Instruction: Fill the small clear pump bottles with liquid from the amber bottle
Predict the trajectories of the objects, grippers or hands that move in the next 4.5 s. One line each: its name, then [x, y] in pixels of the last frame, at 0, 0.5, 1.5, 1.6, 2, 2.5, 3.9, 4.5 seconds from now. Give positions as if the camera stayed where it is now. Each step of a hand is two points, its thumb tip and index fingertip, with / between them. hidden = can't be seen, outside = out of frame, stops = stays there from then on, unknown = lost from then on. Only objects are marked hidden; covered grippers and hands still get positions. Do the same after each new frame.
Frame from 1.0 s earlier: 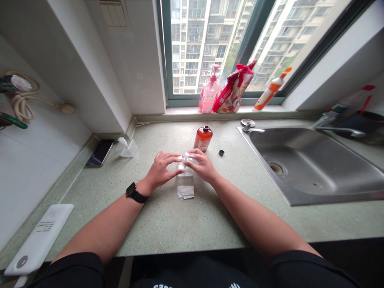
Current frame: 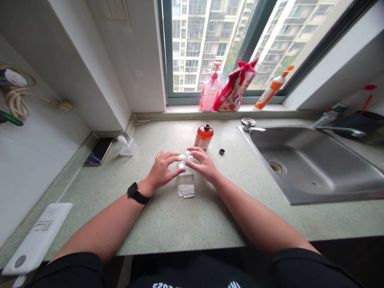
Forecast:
white pump head with tube: [188, 155] [189, 155] [193, 152] [194, 151] [198, 153] [204, 153] [238, 154] [238, 154]
right hand: [185, 164]/[185, 158] [187, 162]/[187, 158] [189, 157]/[186, 150] [190, 157]/[188, 149] [195, 158]/[194, 151] [202, 158]/[204, 153] [238, 156]/[235, 154] [236, 159]/[234, 153]

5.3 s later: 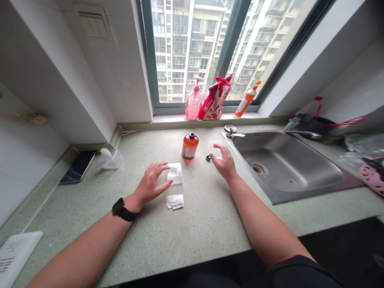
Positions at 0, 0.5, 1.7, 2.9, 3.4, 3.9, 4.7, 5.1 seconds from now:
small clear square bottle: [175, 178] [175, 176] [173, 175] [164, 171] stops
amber bottle: [190, 146] [190, 147] [188, 152] [183, 154] stops
left hand: [170, 181]/[171, 170] [170, 180]/[170, 166] [172, 180]/[167, 166] [171, 178]/[162, 165] stops
right hand: [211, 155]/[213, 146] [187, 152]/[198, 135] [183, 159]/[189, 148] [186, 159]/[185, 148] stops

